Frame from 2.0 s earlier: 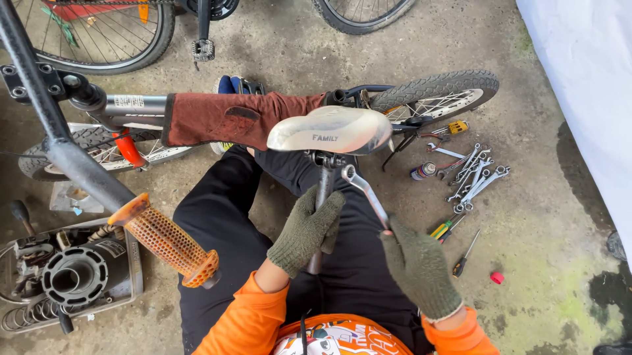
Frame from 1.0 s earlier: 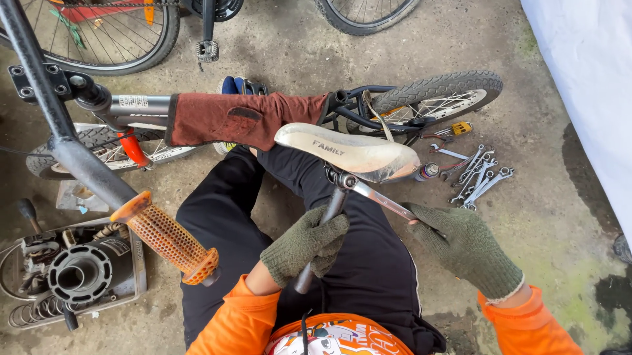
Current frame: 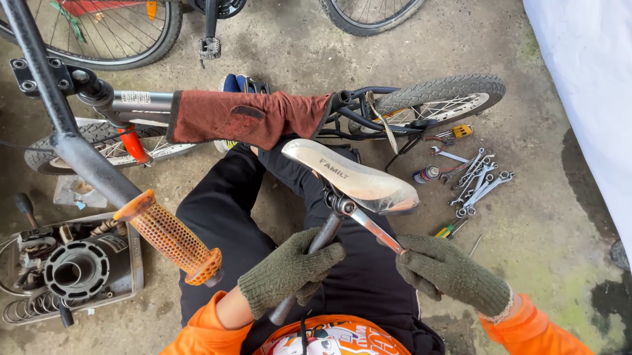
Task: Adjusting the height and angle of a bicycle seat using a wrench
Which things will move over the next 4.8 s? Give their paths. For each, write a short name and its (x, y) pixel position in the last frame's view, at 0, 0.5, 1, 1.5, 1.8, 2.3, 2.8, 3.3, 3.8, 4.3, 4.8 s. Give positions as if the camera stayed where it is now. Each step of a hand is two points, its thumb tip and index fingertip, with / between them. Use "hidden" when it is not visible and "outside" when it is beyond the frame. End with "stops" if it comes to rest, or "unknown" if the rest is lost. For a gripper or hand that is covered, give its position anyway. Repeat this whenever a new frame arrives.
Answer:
white bicycle saddle with metal seat post: (348, 178) (324, 160) (300, 151) (327, 161) (334, 166) (317, 154) (312, 153) (313, 151) (326, 158) (318, 146) (310, 138)
silver offset ring wrench: (385, 238) (345, 235) (356, 234) (380, 223) (384, 224) (357, 222) (339, 233) (368, 222) (374, 217) (345, 218) (349, 229)
left hand: (339, 256)/(328, 261) (323, 216)/(332, 236) (318, 211)/(319, 219) (328, 229)/(322, 234) (330, 237)/(327, 234) (315, 212)/(323, 232) (316, 209)/(327, 221) (308, 203)/(320, 219) (316, 209)/(326, 227) (317, 203)/(322, 215) (321, 198)/(320, 201)
right hand: (405, 259)/(414, 275) (346, 263)/(333, 246) (369, 260)/(348, 248) (406, 242)/(404, 255) (411, 241)/(419, 259) (369, 242)/(356, 245) (344, 260)/(328, 249) (387, 241)/(370, 241) (393, 231)/(374, 234) (353, 239)/(334, 235) (361, 256)/(341, 251)

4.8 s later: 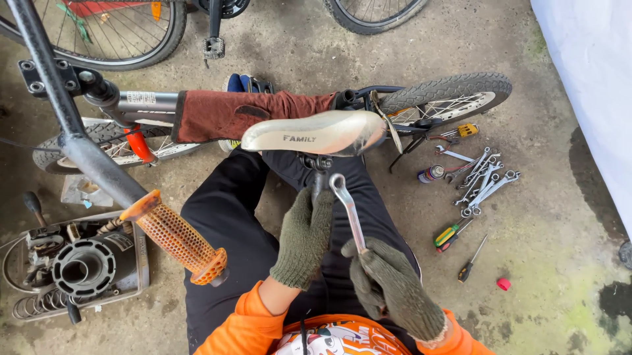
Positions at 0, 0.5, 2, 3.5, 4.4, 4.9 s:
white bicycle saddle with metal seat post: (316, 137) (340, 146) (347, 144) (341, 178) (350, 156) (326, 142)
silver offset ring wrench: (355, 229) (382, 221) (355, 220) (382, 235) (367, 229) (350, 217)
left hand: (327, 198)/(326, 201) (336, 206)/(324, 194) (343, 205)/(343, 212) (328, 242)/(332, 244) (343, 220)/(343, 226) (338, 208)/(340, 211)
right hand: (367, 255)/(347, 250) (401, 238)/(382, 240) (355, 247)/(343, 245) (400, 246)/(384, 261) (371, 255)/(357, 256) (358, 242)/(341, 245)

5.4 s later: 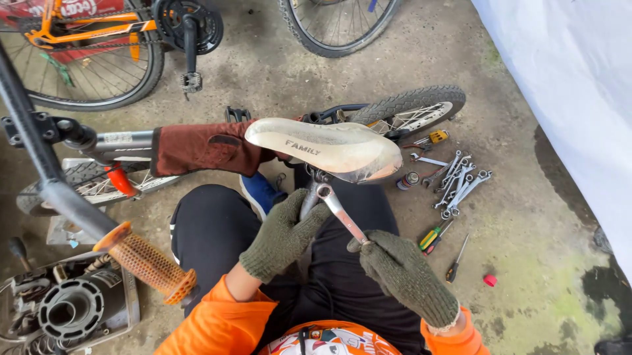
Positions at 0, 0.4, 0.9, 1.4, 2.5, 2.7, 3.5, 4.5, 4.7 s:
white bicycle saddle with metal seat post: (323, 152) (326, 150) (332, 143) (337, 141) (336, 89) (329, 90) (306, 86) (357, 60) (354, 55)
silver offset ring wrench: (354, 229) (362, 212) (366, 201) (371, 198) (362, 164) (348, 163) (360, 190) (389, 125) (383, 124)
left hand: (324, 213)/(318, 213) (323, 208)/(320, 208) (319, 203)/(319, 200) (326, 200)/(325, 201) (315, 137)/(323, 166) (308, 141)/(319, 164) (310, 145)/(321, 171) (349, 125)/(333, 131) (345, 121)/(326, 133)
right hand: (368, 246)/(351, 248) (378, 230)/(363, 235) (386, 213)/(371, 222) (389, 211)/(374, 214) (373, 180)/(356, 186) (361, 183)/(348, 186) (373, 211)/(360, 209) (409, 137)/(394, 136) (395, 138)/(395, 153)

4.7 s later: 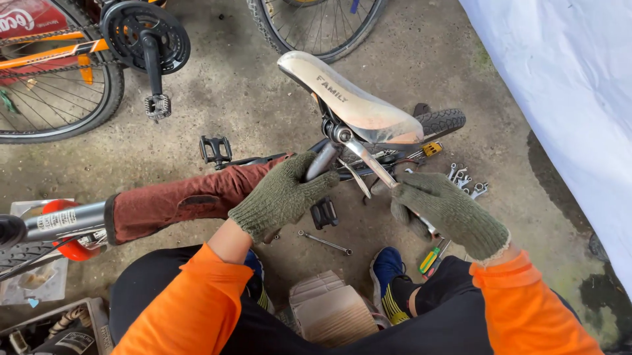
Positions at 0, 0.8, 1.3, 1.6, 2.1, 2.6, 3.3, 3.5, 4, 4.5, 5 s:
white bicycle saddle with metal seat post: (350, 102) (332, 98) (324, 115) (319, 108) (309, 109) (310, 95) (322, 90) (330, 95) (354, 110) (347, 114) (342, 122)
silver offset ring wrench: (381, 172) (378, 176) (367, 185) (355, 186) (341, 187) (357, 180) (389, 178) (388, 175) (401, 178) (391, 182) (382, 189)
left hand: (341, 183)/(317, 191) (308, 185)/(319, 179) (308, 187)/(315, 192) (295, 166)/(311, 188) (311, 169)/(323, 187) (338, 168)/(333, 165) (335, 177)/(329, 158) (337, 184)/(334, 179) (337, 196)/(335, 190) (332, 199)/(328, 192) (328, 201)/(325, 201)
right hand: (396, 189)/(396, 206) (407, 211)/(386, 191) (391, 208)/(373, 210) (372, 212)/(358, 218) (354, 221)/(339, 222) (376, 208)/(356, 216) (421, 207)/(412, 204) (423, 214)/(415, 203) (439, 196)/(424, 202) (417, 195)/(409, 213) (407, 202)/(402, 214)

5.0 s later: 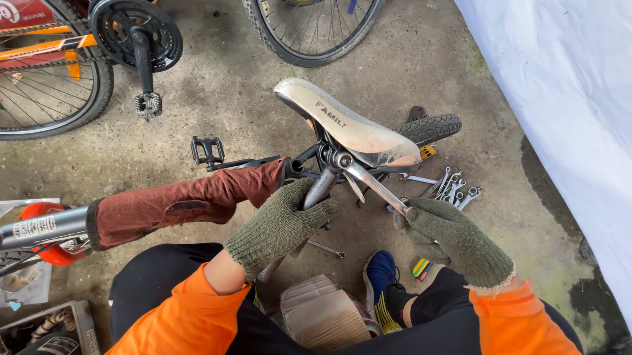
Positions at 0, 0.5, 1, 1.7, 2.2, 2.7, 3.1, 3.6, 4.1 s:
white bicycle saddle with metal seat post: (347, 126) (342, 117) (336, 112) (326, 75) (373, 109) (372, 110) (377, 117) (365, 122) (352, 117)
silver offset ring wrench: (385, 194) (372, 198) (358, 197) (405, 176) (407, 182) (415, 183) (414, 185) (399, 193) (382, 198)
left hand: (331, 207)/(327, 207) (331, 204)/(329, 201) (341, 194)/(334, 186) (349, 163)/(336, 168) (350, 196)/(348, 170) (350, 197)/(346, 184) (347, 207)/(347, 187) (354, 208)/(337, 201) (348, 198)/(334, 206)
right hand: (411, 208)/(405, 220) (387, 224)/(375, 234) (367, 232)/(357, 239) (423, 204)/(408, 212) (441, 214)/(430, 200) (451, 205)/(432, 207) (445, 202)/(439, 215) (418, 209)/(413, 214) (393, 219)/(390, 229)

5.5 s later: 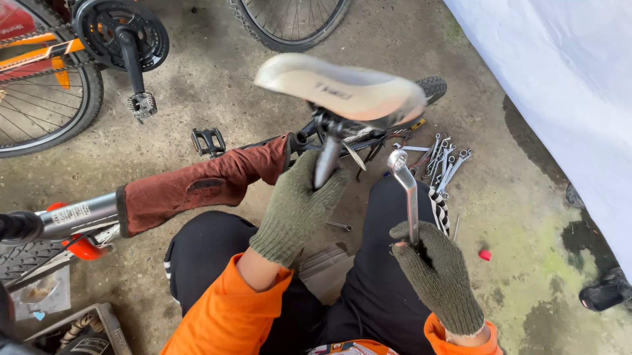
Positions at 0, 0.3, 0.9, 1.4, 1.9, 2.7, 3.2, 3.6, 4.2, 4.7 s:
white bicycle saddle with metal seat post: (340, 95) (296, 130) (308, 154) (318, 173) (306, 181) (319, 191) (316, 176) (305, 171) (290, 171) (296, 170)
silver offset ring wrench: (412, 209) (377, 225) (373, 215) (370, 221) (360, 232) (356, 242) (345, 244) (352, 229) (357, 244) (354, 219)
left hand: (342, 182)/(332, 176) (320, 210)/(316, 207) (325, 235)/(319, 240) (318, 254)/(316, 249) (306, 268)/(305, 261) (304, 272)/(306, 267) (307, 254)/(308, 259) (317, 249)/(313, 250) stops
right hand: (396, 249)/(393, 236) (389, 262)/(390, 239) (396, 244)/(394, 224) (399, 240)/(392, 217) (385, 250)/(379, 235) (382, 251)/(370, 267) (360, 264)/(350, 276) (363, 256)/(359, 247) (374, 267)/(377, 259) (377, 240)/(371, 218)

